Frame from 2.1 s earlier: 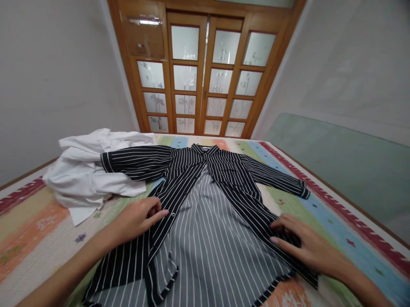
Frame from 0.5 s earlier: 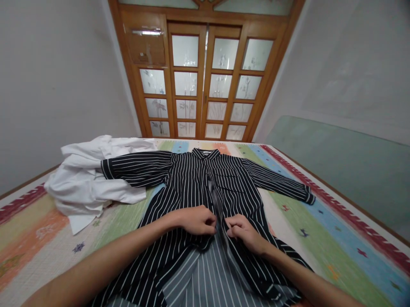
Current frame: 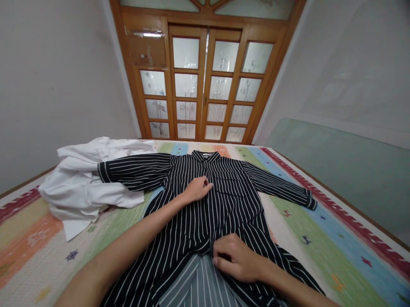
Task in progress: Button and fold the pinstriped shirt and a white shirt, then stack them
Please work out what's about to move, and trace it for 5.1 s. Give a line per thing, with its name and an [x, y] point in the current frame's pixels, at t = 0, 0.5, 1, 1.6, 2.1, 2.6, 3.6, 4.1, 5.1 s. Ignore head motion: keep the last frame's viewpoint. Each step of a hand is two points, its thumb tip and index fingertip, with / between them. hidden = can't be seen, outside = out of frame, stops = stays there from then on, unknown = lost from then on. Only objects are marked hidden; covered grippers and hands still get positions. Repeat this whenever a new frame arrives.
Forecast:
left hand: [211, 185]/[208, 186] [206, 184]/[205, 179] [202, 184]/[206, 181] [192, 174]/[192, 173] [200, 186]/[191, 172] [199, 179]/[191, 169] unknown
right hand: [215, 263]/[223, 267] [254, 193]/[255, 198] [249, 187]/[251, 188] [264, 195]/[266, 197] [222, 178]/[220, 175] [216, 172]/[216, 167] [214, 172]/[212, 174] stops

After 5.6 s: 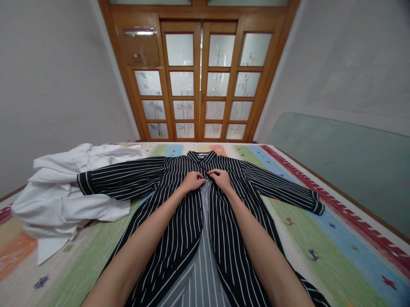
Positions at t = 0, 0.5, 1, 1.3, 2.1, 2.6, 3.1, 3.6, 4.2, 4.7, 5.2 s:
right hand: [211, 174]/[207, 174] [209, 176]/[206, 175] [209, 177]/[206, 175] [208, 177]/[206, 175] stops

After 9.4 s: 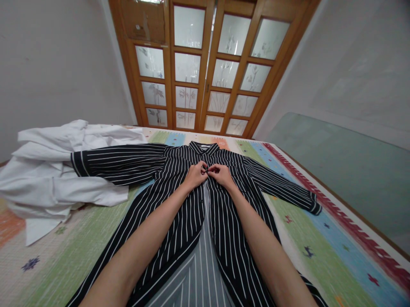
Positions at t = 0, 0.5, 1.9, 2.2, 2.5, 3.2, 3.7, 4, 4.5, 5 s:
left hand: [205, 175]/[208, 169] [203, 172]/[204, 167] [203, 178]/[203, 179] [202, 192]/[200, 194] [201, 192]/[203, 194] [204, 199]/[202, 201] [204, 189]/[205, 188] [203, 188]/[205, 189] [204, 186]/[205, 187] [205, 187]/[207, 181]
right hand: [208, 173]/[207, 172] [209, 173]/[207, 171] [209, 173]/[206, 172] [212, 174]/[205, 174] [213, 179]/[208, 178] [211, 182]/[213, 188] [211, 182]/[212, 187] [208, 190]/[207, 190] [209, 185]/[206, 185] [209, 185]/[206, 185]

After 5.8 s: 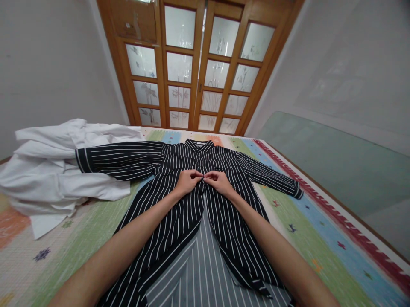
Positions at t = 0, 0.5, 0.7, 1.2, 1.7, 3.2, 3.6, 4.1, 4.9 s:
left hand: [200, 178]/[204, 178] [203, 177]/[204, 176] [202, 178]/[203, 176] [201, 177]/[198, 177] [200, 178]/[193, 174] [201, 196]/[202, 197] [200, 192]/[201, 194] [199, 189]/[200, 191] [205, 192]/[205, 191]
right hand: [203, 179]/[203, 178] [204, 179]/[203, 180] [203, 179]/[202, 180] [203, 179]/[202, 179] [202, 179]/[204, 180] [207, 199]/[210, 201] [203, 193]/[208, 194] [204, 192]/[209, 194] [212, 189]/[215, 194]

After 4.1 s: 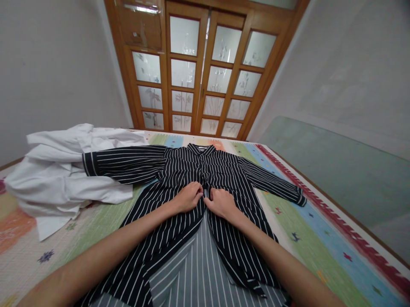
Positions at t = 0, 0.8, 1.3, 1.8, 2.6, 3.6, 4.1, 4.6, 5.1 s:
left hand: [201, 194]/[202, 196] [207, 197]/[207, 196] [208, 199]/[208, 198] [209, 200]/[205, 197] [209, 198]/[204, 197] [208, 200]/[202, 197] [205, 198]/[200, 193] [202, 238]/[199, 233] [204, 231]/[206, 225]
right hand: [206, 197]/[211, 199] [214, 194]/[217, 200] [213, 197]/[211, 196] [212, 198]/[209, 198] [207, 201]/[207, 200] [207, 201]/[210, 203] [209, 198]/[209, 202] [204, 226]/[212, 226] [216, 229]/[211, 228]

